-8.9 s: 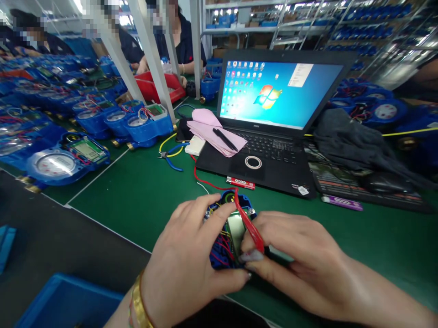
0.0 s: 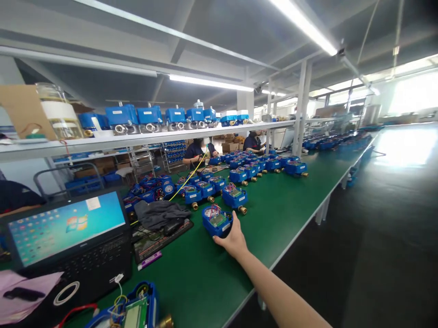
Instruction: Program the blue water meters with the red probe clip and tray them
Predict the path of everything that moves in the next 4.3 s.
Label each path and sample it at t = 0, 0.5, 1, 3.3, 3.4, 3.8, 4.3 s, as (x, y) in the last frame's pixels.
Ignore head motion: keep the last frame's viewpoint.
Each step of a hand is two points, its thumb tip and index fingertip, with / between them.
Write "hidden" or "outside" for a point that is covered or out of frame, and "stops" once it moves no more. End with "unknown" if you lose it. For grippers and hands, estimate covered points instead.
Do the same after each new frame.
blue water meter with open top: hidden hidden (205, 246) (252, 190) stops
blue water meter with open top: (217, 221) (289, 206) (265, 183) stops
blue water meter with open top: (235, 197) (235, 197) (235, 197) (235, 197) (236, 198) (234, 203) (209, 254)
right hand: (218, 235)/(235, 211) (287, 215)/(309, 202) (266, 186)/(274, 181) (249, 193)/(250, 195) (246, 194)/(246, 196) (243, 197)/(242, 200) (203, 226)/(208, 239)

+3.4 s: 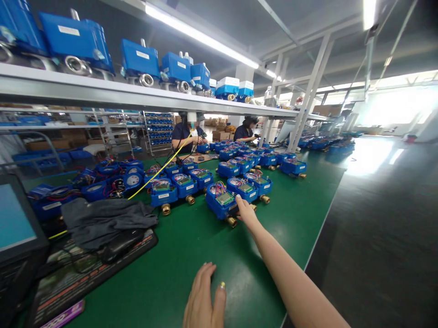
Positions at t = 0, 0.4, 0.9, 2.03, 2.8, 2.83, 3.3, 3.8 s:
blue water meter with open top: (222, 202) (219, 210) outside outside outside outside outside outside
left hand: (215, 284)/(214, 267) (214, 285)/(213, 267) outside/(159, 271) unknown
right hand: (236, 199)/(235, 200) (232, 203)/(229, 207) (162, 263)/(167, 286) (154, 301)/(145, 326) (157, 300)/(147, 311) (157, 302)/(148, 309) outside outside

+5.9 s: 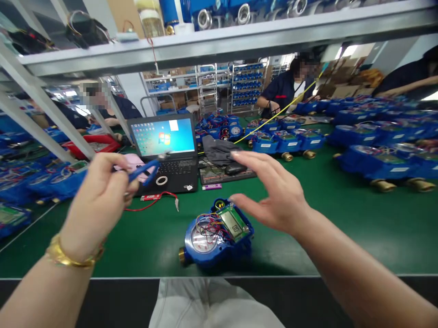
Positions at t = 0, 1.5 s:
blue water meter with open top: (216, 237) (215, 219)
blue-handled cutting pliers: (145, 170) (288, 214)
left hand: (124, 170)/(133, 165) (236, 213)/(221, 189)
right hand: (234, 192)/(234, 158) (272, 213)/(267, 192)

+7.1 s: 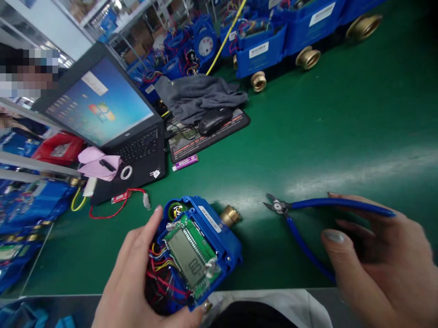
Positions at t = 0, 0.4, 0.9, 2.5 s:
blue water meter with open top: (192, 255) (191, 253) (193, 255) (167, 269)
blue-handled cutting pliers: (311, 220) (310, 219) (307, 221) (308, 236)
left hand: (194, 280)/(162, 210) (191, 270)/(165, 207) (185, 282)/(173, 213) (142, 302)/(157, 230)
right hand: (320, 228)/(337, 200) (321, 227)/(333, 205) (327, 218)/(341, 191) (321, 250)/(317, 210)

